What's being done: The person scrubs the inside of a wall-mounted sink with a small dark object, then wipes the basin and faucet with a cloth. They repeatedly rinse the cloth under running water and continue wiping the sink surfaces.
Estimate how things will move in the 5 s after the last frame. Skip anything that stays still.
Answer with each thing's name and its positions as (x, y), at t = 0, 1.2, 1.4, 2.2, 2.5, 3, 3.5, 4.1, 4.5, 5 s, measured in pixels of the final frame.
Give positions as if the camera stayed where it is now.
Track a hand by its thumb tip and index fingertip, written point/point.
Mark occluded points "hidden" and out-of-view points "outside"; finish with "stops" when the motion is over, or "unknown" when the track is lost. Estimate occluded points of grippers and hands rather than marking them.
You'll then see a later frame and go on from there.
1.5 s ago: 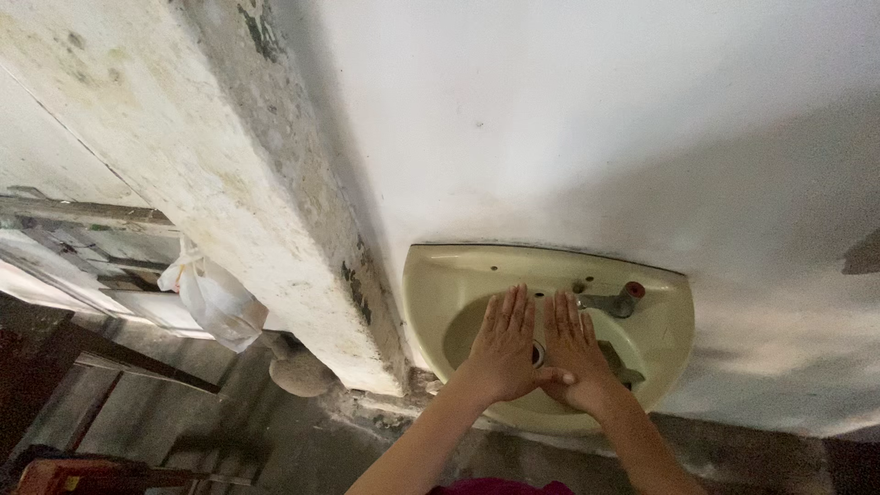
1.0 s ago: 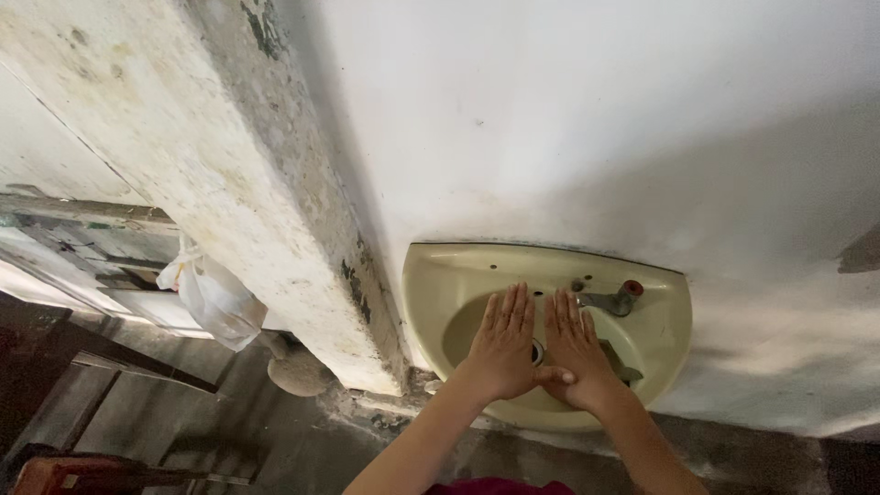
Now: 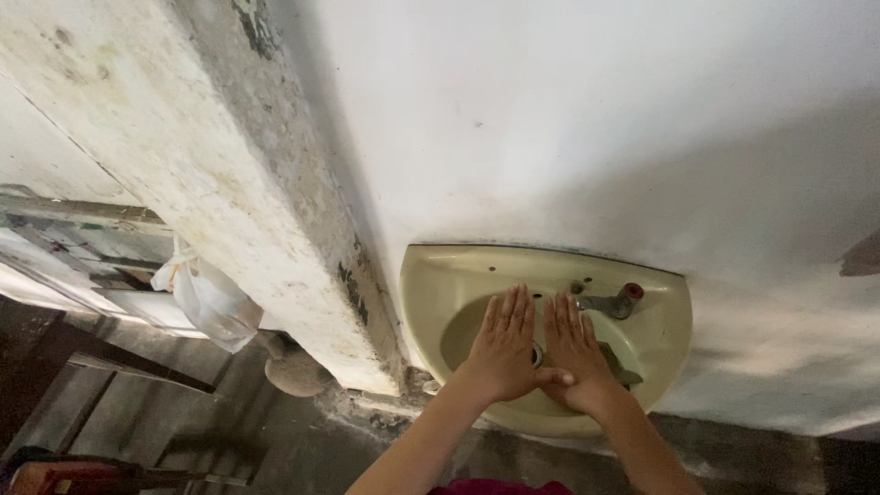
olive green cloth: (617, 368) (579, 360) (582, 358) (595, 360) (687, 325) (648, 321) (672, 281) (680, 306) (620, 292) (539, 272)
left hand: (569, 381)/(534, 296) (535, 391)/(521, 350) (535, 396)/(522, 362) (591, 392)/(589, 356) (529, 348)/(529, 325) (521, 339)/(520, 321) (566, 339)/(563, 321) (578, 334)/(576, 316) (541, 313)/(539, 295) (471, 287)/(470, 269)
right hand: (535, 375)/(551, 302) (574, 402)/(581, 372) (581, 381)/(577, 368) (591, 361)/(580, 358) (698, 309)/(733, 296) (639, 348)/(636, 312) (676, 307)/(673, 277) (675, 293)/(685, 275) (644, 276)/(648, 278) (504, 265)/(511, 245)

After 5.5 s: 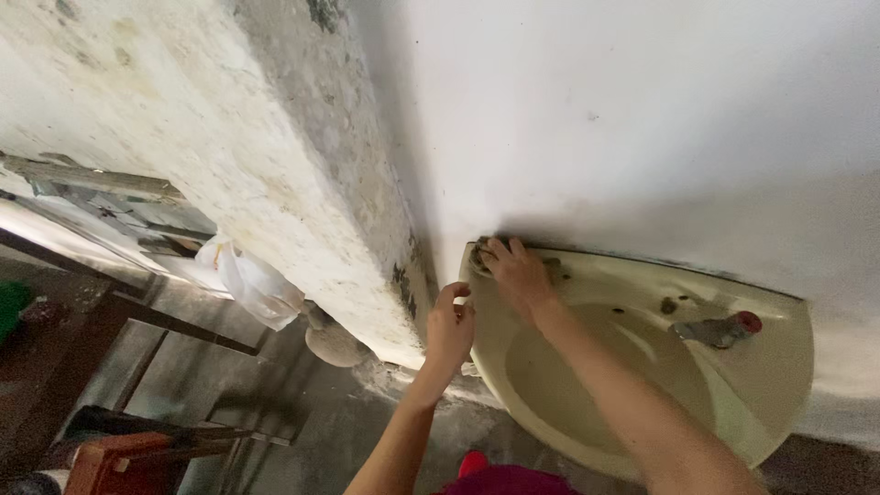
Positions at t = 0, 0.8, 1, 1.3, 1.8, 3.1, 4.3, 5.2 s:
olive green cloth: (484, 257) (463, 312) (486, 374) (535, 411) (572, 427) (643, 391) (617, 394) (504, 373)
small black drain plug: (593, 368) (593, 368) (593, 368) (593, 368) (593, 368) (593, 368) hidden (460, 339)
left hand: (467, 304)/(466, 285) (442, 338)/(442, 318) (454, 349)/(456, 328) (466, 360)/(468, 342) (522, 367)/(524, 346) (540, 365)/(545, 353) (559, 360)/(562, 347) (478, 354)/(476, 331)
right hand: (499, 273)/(483, 255) (478, 344)/(453, 318) (496, 409)/(471, 387) (548, 431)/(529, 420) (574, 443)/(565, 419) (634, 358)/(633, 335) (600, 387)/(587, 370) (495, 362)/(484, 327)

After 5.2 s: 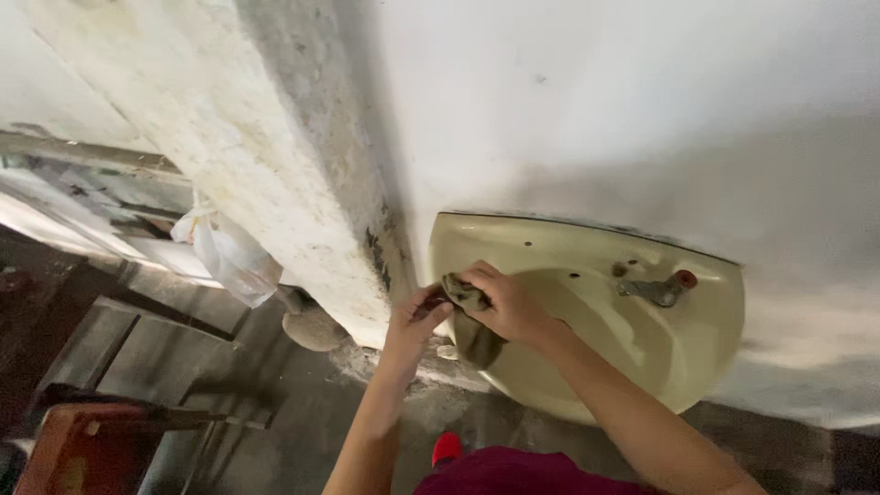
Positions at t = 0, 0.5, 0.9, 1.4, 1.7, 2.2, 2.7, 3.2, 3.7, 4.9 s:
olive green cloth: (472, 322) (421, 320) (418, 310) (417, 304) (438, 324) (393, 302) (410, 318) (409, 318) (428, 292) (446, 286)
small black drain plug: (435, 301) (384, 301) (391, 302) (389, 292) (380, 287) (364, 300) (361, 282) (375, 278) (377, 286) (425, 275)
left hand: (448, 306)/(447, 288) (401, 302)/(390, 279) (404, 300)/(403, 281) (396, 296)/(398, 274) (382, 298)/(381, 271) (380, 303)/(371, 270) (359, 295)/(359, 268) (385, 290)/(375, 265) (373, 292)/(374, 272) (413, 282)/(421, 272)
right hand: (464, 312)/(454, 280) (418, 308)/(395, 277) (419, 298)/(401, 271) (423, 299)/(404, 272) (425, 286)/(417, 277) (399, 310)/(384, 290) (411, 295)/(396, 269) (409, 308)/(393, 285) (434, 246)/(423, 257) (461, 236)/(445, 245)

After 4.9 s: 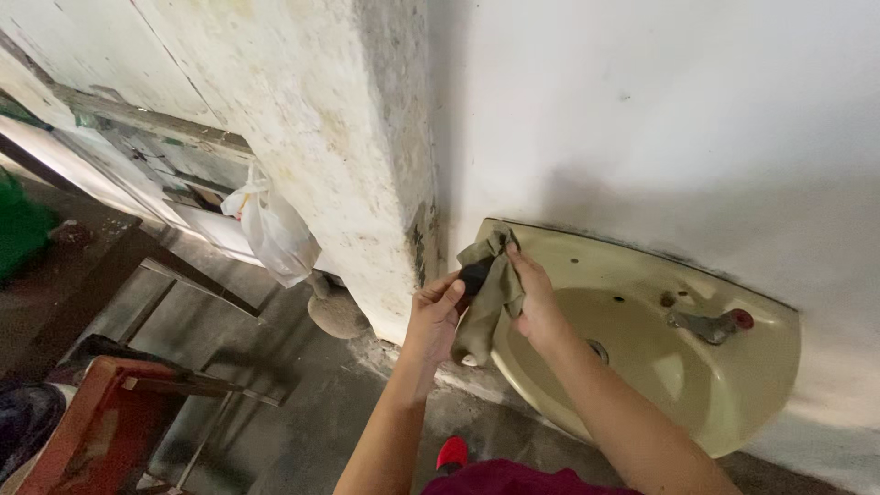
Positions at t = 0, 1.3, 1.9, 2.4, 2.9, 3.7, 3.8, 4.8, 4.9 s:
olive green cloth: (490, 292) (507, 285) (492, 280) (484, 289) (610, 353) (602, 411) (615, 404) (529, 358) (547, 382)
small black drain plug: (472, 278) (440, 271) (461, 293) (458, 295) (510, 304) (553, 312) (555, 316) (533, 299) (538, 304)
left hand: (458, 284)/(467, 274) (428, 274)/(438, 273) (449, 293)/(459, 296) (446, 294)/(455, 298) (501, 304)/(508, 304) (544, 308)/(550, 312) (546, 311)/(551, 314) (524, 296)/(533, 299) (528, 298)/(536, 302)
right hand: (511, 243)/(493, 250) (548, 234)/(557, 216) (491, 295)/(498, 290) (500, 284)/(498, 266) (625, 351)/(620, 345) (602, 409)/(612, 412) (630, 394)/(630, 385) (534, 364)/(524, 329) (559, 390)/(529, 357)

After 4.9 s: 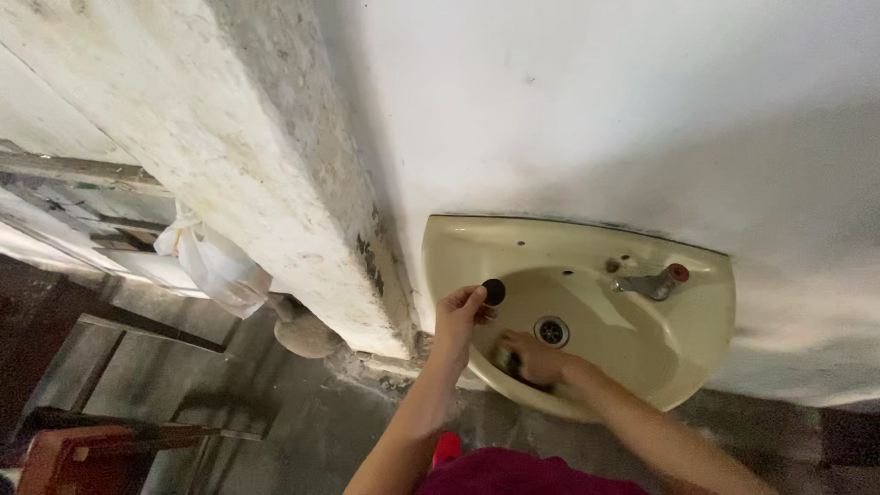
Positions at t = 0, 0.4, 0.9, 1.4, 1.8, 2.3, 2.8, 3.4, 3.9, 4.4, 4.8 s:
olive green cloth: (514, 366) (571, 328) (585, 392) (644, 348) (596, 334) (644, 367) (564, 350) (485, 332) (461, 328) (452, 333) (413, 301)
small black drain plug: (492, 292) (526, 311) (527, 302) (570, 300) (589, 304) (614, 311) (545, 312) (446, 312) (428, 299) (404, 302) (411, 300)
left hand: (481, 288)/(490, 289) (517, 305)/(523, 310) (516, 297)/(522, 302) (558, 296)/(566, 302) (583, 324)/(594, 328) (600, 298)/(611, 306) (534, 306)/(536, 304) (461, 311)/(465, 291) (438, 310)/(404, 270) (414, 305)/(379, 269) (427, 314)/(384, 274)
right hand: (526, 371)/(494, 344) (606, 330)/(580, 307) (601, 390)/(591, 385) (663, 339)/(647, 324) (609, 332)/(610, 309) (666, 327)/(647, 325) (553, 320)/(550, 310) (474, 322)/(481, 310) (446, 299)/(439, 284) (442, 299)/(434, 294) (442, 332)/(421, 301)

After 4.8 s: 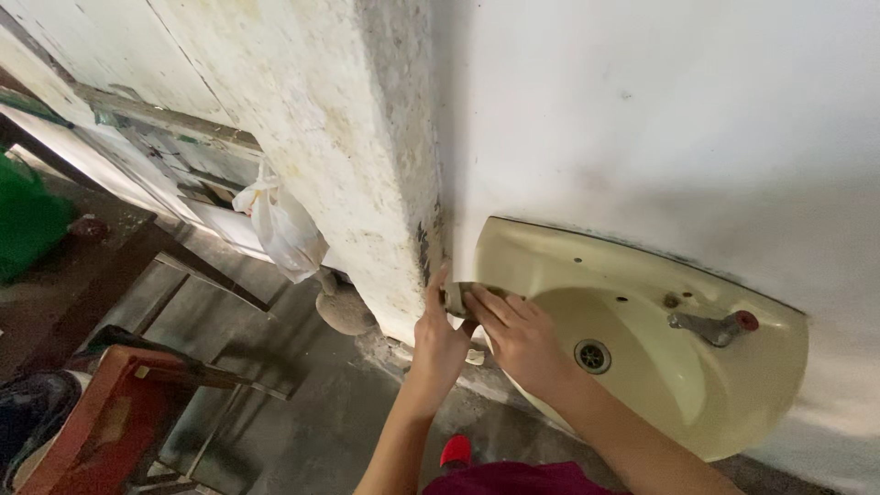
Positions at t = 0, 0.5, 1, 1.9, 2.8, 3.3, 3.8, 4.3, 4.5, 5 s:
olive green cloth: (465, 297) (500, 349) (496, 332) (456, 294) (491, 297) (485, 290) (491, 278) (634, 349) (611, 367) (615, 402)
small black drain plug: (462, 295) (471, 294) (463, 292) hidden (469, 287) (468, 292) (482, 299) (533, 298) (556, 307) (565, 316)
left hand: (475, 312)/(439, 266) (480, 305)/(474, 277) (463, 293)/(461, 284) (457, 301)/(462, 292) (448, 289)/(467, 278) (455, 291)/(469, 279) (470, 298)/(479, 283) (520, 289)/(531, 289) (542, 298)/(552, 299) (555, 304)/(564, 309)
right hand: (488, 332)/(473, 298) (496, 296)/(483, 296) (498, 296)/(493, 290) (473, 315)/(475, 294) (491, 328)/(482, 309) (486, 312)/(487, 297) (501, 306)/(497, 289) (628, 317)/(631, 320) (606, 330)/(605, 328) (609, 371)/(600, 359)

